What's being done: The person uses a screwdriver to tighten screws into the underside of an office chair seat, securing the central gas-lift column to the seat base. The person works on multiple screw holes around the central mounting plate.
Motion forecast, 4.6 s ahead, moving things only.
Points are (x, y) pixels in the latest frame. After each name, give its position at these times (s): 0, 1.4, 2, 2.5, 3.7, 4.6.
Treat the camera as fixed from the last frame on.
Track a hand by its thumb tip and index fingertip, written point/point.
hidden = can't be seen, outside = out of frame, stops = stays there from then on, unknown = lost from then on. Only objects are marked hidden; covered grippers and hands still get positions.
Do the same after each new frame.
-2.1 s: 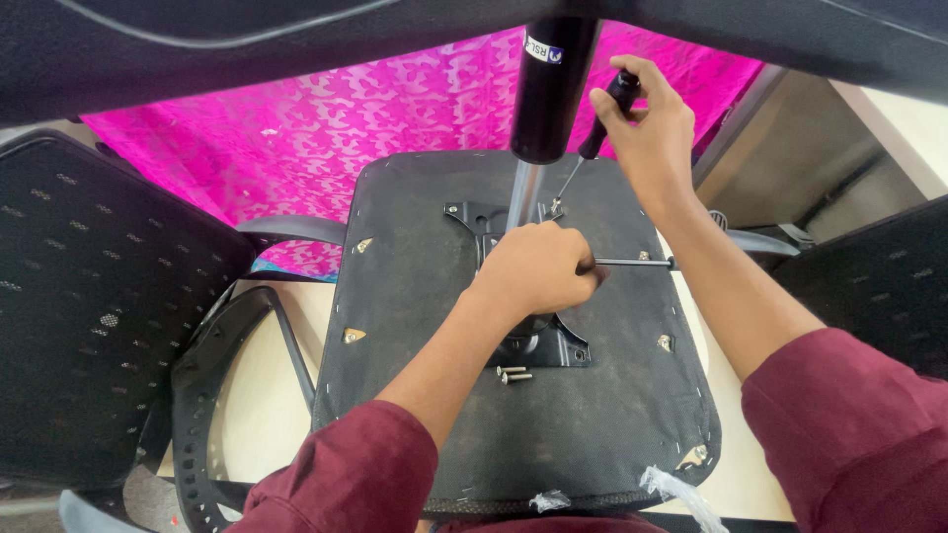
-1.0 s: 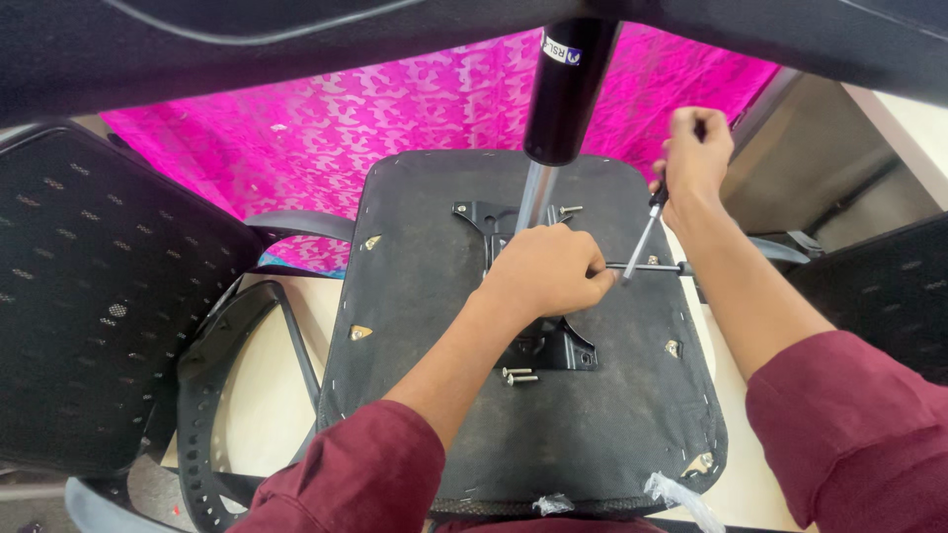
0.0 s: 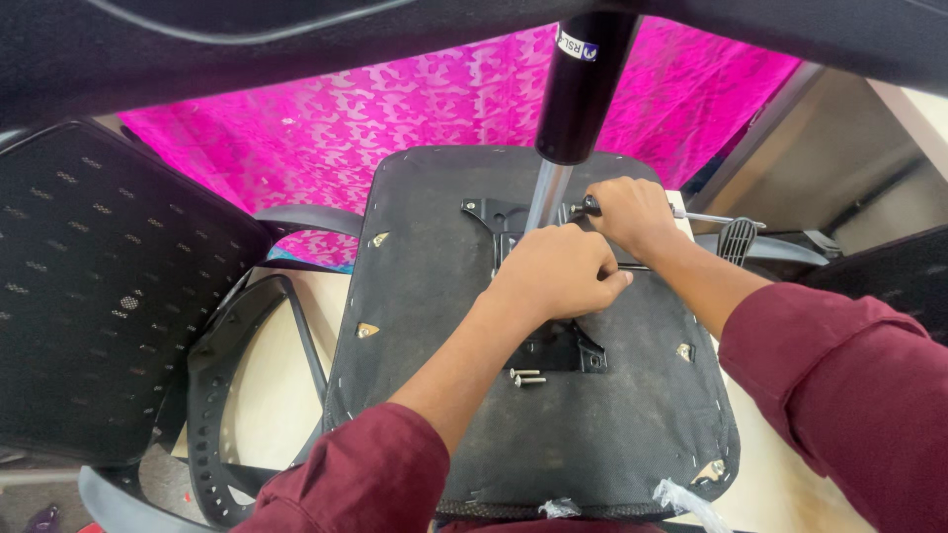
black-handled screwdriver: (671, 213) (680, 191) (660, 220) (609, 362) (617, 298) (496, 221)
silver screw: (576, 209) hidden (622, 218) (565, 380) (526, 391) (517, 394)
left hand: (625, 278)/(598, 287) (625, 275)/(600, 282) (590, 252)/(585, 252) (562, 401)/(547, 396) (516, 386)/(504, 382) (500, 244)/(442, 189)
right hand: (594, 214)/(598, 211) (587, 184)/(599, 179) (626, 236)/(638, 226) (590, 398)/(594, 398) (573, 325)/(591, 329) (449, 238)/(460, 198)

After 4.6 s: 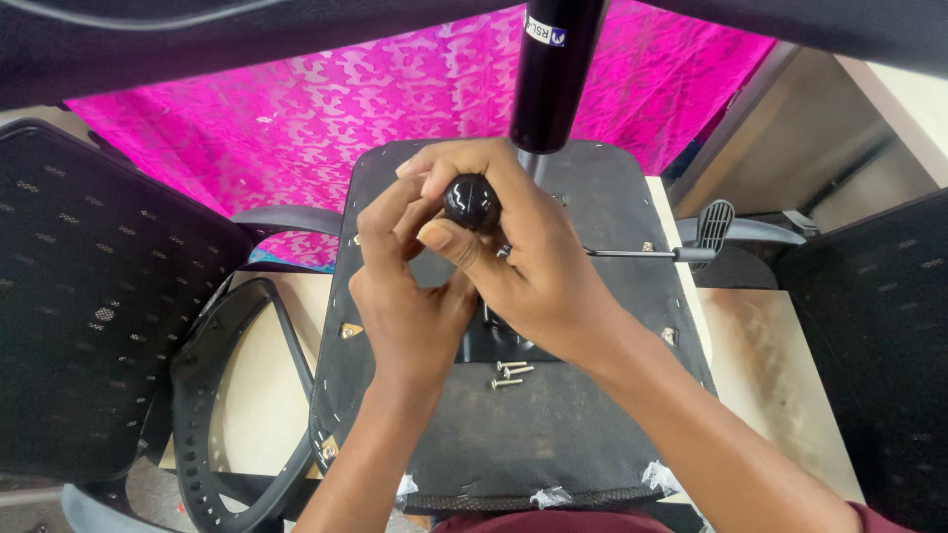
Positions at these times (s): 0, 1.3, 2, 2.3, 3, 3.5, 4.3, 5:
black-handled screwdriver: (472, 210) (428, 153) (450, 143) (460, 144) (440, 150) (435, 149) (435, 154) (448, 149)
left hand: (480, 234)/(416, 179) (440, 143)/(407, 92) (470, 100)/(456, 56) (490, 90)/(478, 58) (436, 94)/(428, 61) (431, 94)/(417, 52) (448, 116)/(438, 82) (447, 97)/(434, 53)
right hand: (422, 228)/(434, 187) (452, 307)/(470, 308) (456, 305)/(477, 307) stops

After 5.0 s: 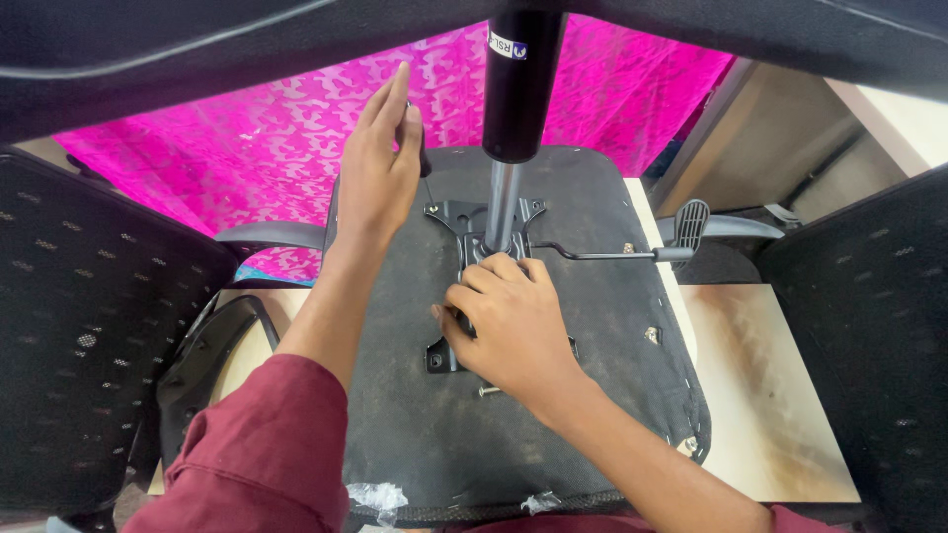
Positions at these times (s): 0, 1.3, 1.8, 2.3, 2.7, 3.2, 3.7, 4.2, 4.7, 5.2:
left hand: (418, 110)/(403, 67) (435, 128)/(425, 82) (427, 125)/(412, 92) (430, 115)/(411, 73) (427, 123)/(418, 91) (425, 111)/(413, 76) (431, 122)/(411, 70) (424, 122)/(397, 101) (430, 128)/(410, 85) (417, 111)/(406, 70)

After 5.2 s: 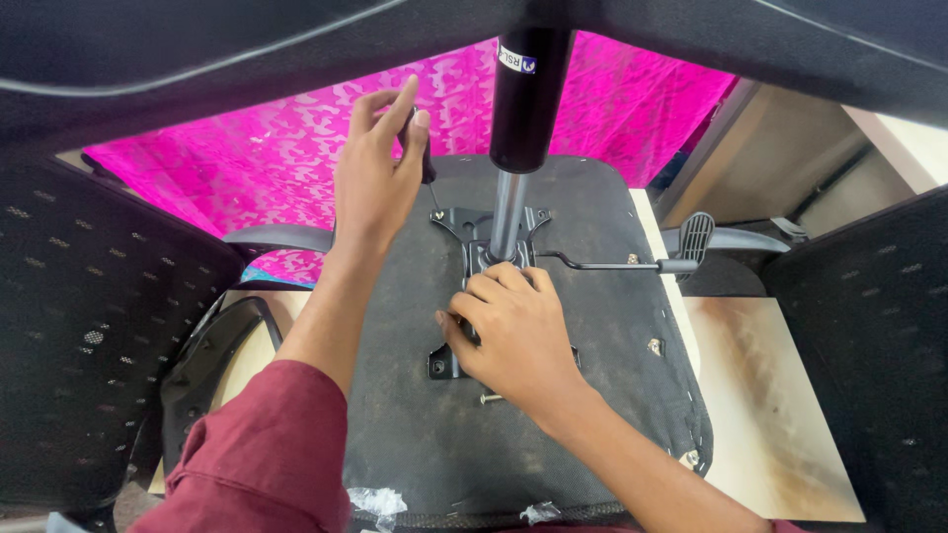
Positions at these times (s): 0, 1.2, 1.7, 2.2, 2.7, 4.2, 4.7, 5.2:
left hand: (424, 119)/(413, 79) (431, 122)/(424, 81) (423, 131)/(415, 97) (435, 133)/(427, 95) (439, 132)/(426, 95) (433, 123)/(432, 79) (432, 119)/(420, 84) (442, 142)/(425, 92)

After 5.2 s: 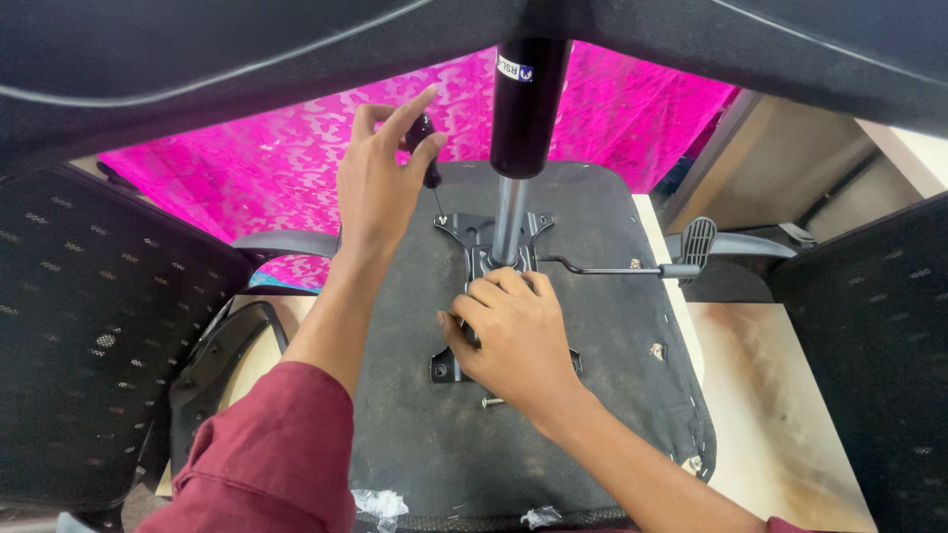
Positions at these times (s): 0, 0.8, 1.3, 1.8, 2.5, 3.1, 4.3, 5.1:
left hand: (440, 148)/(424, 99) (442, 127)/(439, 86) (440, 134)/(426, 103) (438, 142)/(424, 106) (430, 126)/(417, 75) (443, 132)/(443, 88) (433, 131)/(423, 92) (442, 135)/(425, 98)

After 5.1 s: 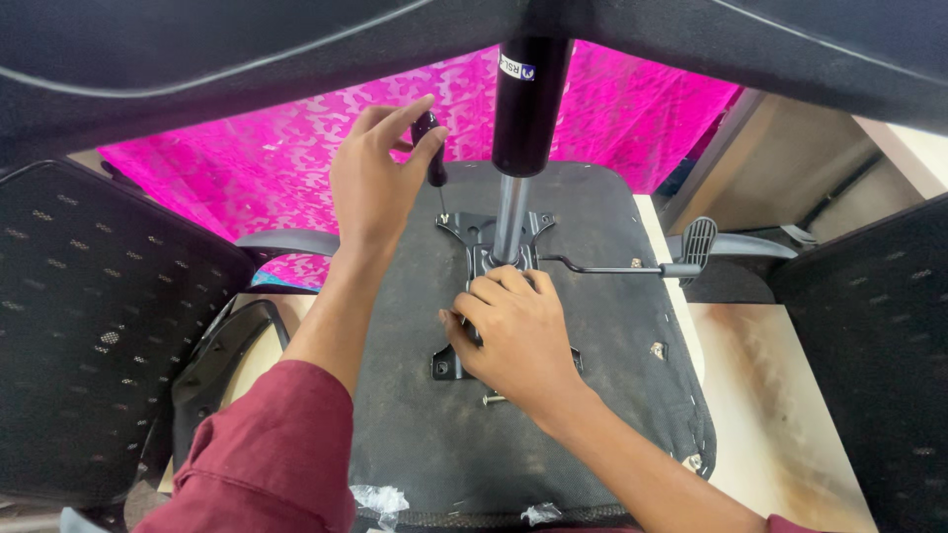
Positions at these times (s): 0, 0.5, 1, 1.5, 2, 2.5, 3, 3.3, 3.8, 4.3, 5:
left hand: (441, 134)/(425, 97) (446, 132)/(440, 87) (448, 134)/(438, 96) (435, 131)/(423, 100) (434, 135)/(412, 99) (429, 119)/(409, 76) (431, 115)/(418, 66) (437, 131)/(419, 98) (442, 131)/(433, 92) (416, 120)/(404, 63) (436, 128)/(432, 87)

